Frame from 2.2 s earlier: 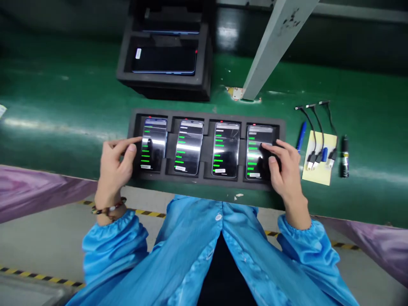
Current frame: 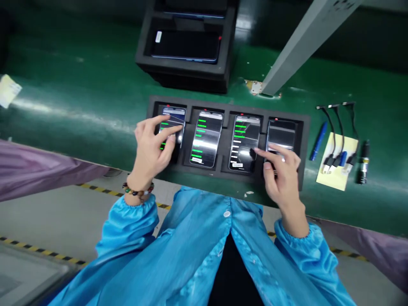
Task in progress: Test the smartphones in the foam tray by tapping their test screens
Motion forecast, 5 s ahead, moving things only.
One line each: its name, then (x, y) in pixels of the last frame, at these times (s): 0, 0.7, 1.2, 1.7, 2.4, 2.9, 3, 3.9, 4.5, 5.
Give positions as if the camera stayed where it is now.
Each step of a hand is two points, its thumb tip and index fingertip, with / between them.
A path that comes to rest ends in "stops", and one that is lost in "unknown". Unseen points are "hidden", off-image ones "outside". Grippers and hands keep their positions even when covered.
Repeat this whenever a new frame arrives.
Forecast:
left hand: (174, 138)/(184, 129) (159, 134)/(169, 127) (161, 146)/(152, 117) (158, 139)/(151, 115) (175, 136)/(176, 126) (159, 136)/(161, 131) (159, 136)/(161, 131) (163, 142)/(167, 134) (177, 114)/(179, 112) (158, 100)/(162, 111)
right hand: (266, 164)/(257, 152) (218, 149)/(208, 140) (227, 153)/(214, 146) (269, 153)/(257, 145) (291, 159)/(281, 148) (284, 158)/(274, 147) (286, 159)/(276, 147) (249, 145)/(238, 132) (298, 128)/(294, 124) (293, 125)/(286, 124)

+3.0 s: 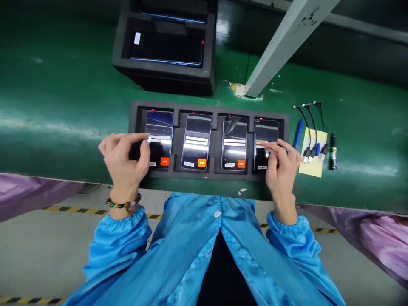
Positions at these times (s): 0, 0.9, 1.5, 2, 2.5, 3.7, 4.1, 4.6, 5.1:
blue-edged smartphone: (197, 142) (197, 142) (197, 142) (197, 142) (195, 147) (192, 150) stops
blue-edged smartphone: (235, 143) (235, 143) (235, 143) (235, 143) (235, 143) (233, 156) (232, 147) stops
blue-edged smartphone: (266, 145) (266, 145) (266, 145) (264, 148) hidden (264, 155) stops
left hand: (146, 143)/(148, 137) (151, 149)/(155, 140) (164, 119)/(165, 116) (144, 106)/(148, 117) (190, 120)/(188, 123) (179, 118)/(179, 114) (131, 137)/(132, 129) (137, 148)/(128, 131) (143, 163)/(127, 140)
right hand: (273, 155)/(263, 145) (239, 145)/(228, 134) (280, 126)/(276, 123) (275, 124)/(269, 124) unknown

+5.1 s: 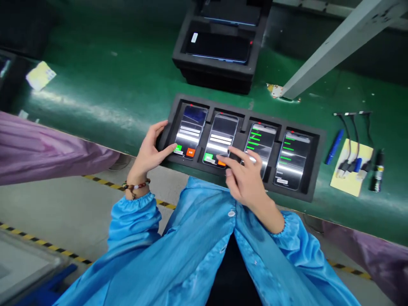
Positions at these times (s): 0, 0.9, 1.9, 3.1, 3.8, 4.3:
left hand: (176, 144)/(167, 122) (183, 110)/(177, 99) (185, 117)/(186, 108) (183, 117)/(178, 104) (191, 121)/(177, 98) (203, 126)/(192, 95)
right hand: (230, 170)/(218, 158) (312, 173)/(300, 161) (308, 157)/(299, 145) (246, 155)/(236, 145) (309, 151)/(298, 138) (326, 150)/(325, 138)

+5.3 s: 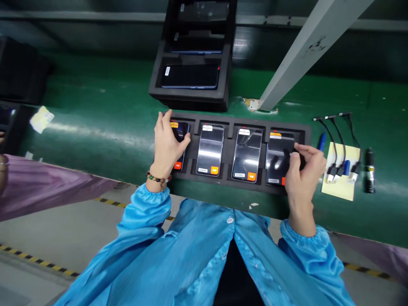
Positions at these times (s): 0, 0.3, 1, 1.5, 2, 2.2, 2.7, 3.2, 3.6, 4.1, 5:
left hand: (189, 136)/(174, 111) (195, 136)/(179, 113) (221, 140)/(222, 115) (220, 138)/(222, 116) (161, 131)/(149, 121) (161, 131)/(153, 124) (161, 138)/(158, 128) (167, 140)/(171, 137) (167, 141)/(172, 139) (204, 144)/(210, 139) (186, 138)/(194, 128)
right hand: (295, 155)/(294, 148) (293, 160)/(296, 149) (253, 155)/(253, 146) (257, 153)/(257, 146) (301, 159)/(297, 155) (300, 158)/(296, 154) (307, 164)/(305, 152) (305, 172)/(297, 162) (303, 170)/(294, 161) (299, 158)/(290, 149) (274, 172)/(264, 162)

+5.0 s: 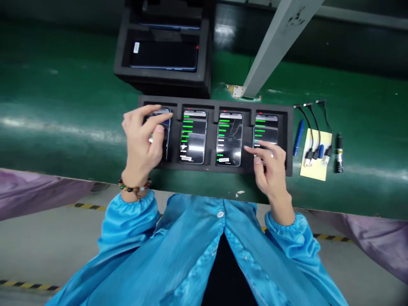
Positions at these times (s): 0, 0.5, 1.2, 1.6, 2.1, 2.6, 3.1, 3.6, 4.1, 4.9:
left hand: (163, 126)/(173, 116) (127, 148)/(140, 141) (123, 154)/(143, 149) (134, 146)/(149, 137) (124, 151)/(149, 143) (126, 145)/(145, 137) (147, 119)/(147, 108) (147, 115)/(152, 108) (147, 115)/(155, 112) (161, 125)/(171, 119)
right hand: (257, 159)/(248, 150) (200, 161)/(190, 157) (202, 149)/(194, 141) (207, 150)/(199, 139) (239, 153)/(231, 142) (239, 155)/(230, 148) (298, 143)/(295, 134) (292, 142)/(285, 131) (284, 141)/(276, 131) (265, 154)/(257, 143)

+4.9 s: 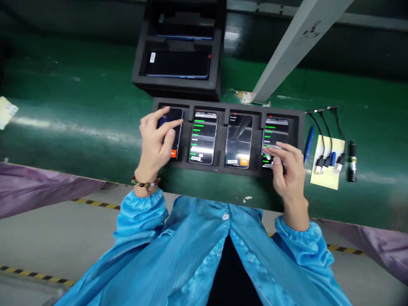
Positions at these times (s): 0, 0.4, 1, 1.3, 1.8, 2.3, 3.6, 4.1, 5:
left hand: (174, 130)/(183, 124) (145, 142)/(160, 136) (143, 150)/(160, 149) (136, 149)/(156, 144) (145, 136)/(160, 131) (153, 132)/(164, 126) (151, 131)/(162, 128) (152, 129)/(161, 126) (155, 129)/(162, 124)
right hand: (275, 160)/(266, 149) (249, 160)/(240, 150) (213, 162)/(201, 154) (216, 161)/(205, 154) (253, 162)/(243, 155) (269, 160)/(260, 151) (290, 164)/(280, 153) (293, 158)/(288, 144) (290, 159)/(280, 151)

